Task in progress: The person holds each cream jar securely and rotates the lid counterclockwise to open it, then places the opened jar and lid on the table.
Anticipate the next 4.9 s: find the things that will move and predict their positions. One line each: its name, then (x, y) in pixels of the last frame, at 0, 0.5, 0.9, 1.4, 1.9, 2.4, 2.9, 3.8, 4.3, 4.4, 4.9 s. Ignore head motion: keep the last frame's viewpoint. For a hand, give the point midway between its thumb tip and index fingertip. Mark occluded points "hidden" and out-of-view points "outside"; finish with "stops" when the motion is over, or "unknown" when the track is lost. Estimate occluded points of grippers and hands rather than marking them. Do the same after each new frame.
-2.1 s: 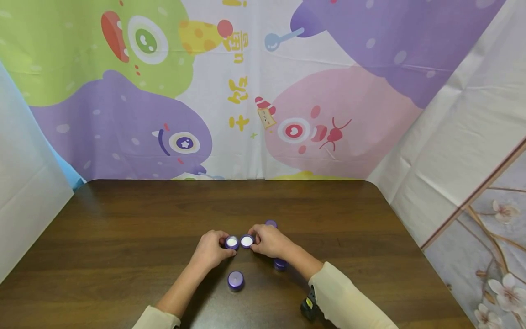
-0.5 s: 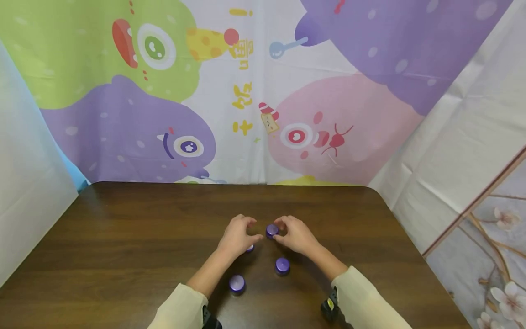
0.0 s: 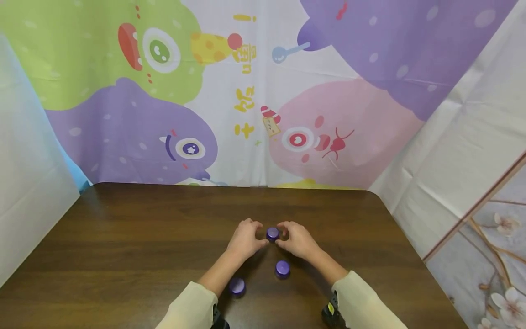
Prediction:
small purple cream jar: (273, 237) (273, 237) (273, 236) (273, 236) (272, 231) (270, 229) (267, 234) (261, 237) stops
purple jar lid: (273, 233) (273, 233) (273, 233) (273, 232) (272, 228) (271, 225) (268, 230) (261, 234) stops
right hand: (274, 231) (273, 232) (272, 232) (272, 232) (271, 228) (268, 225) (262, 231) (255, 231) (253, 229) stops

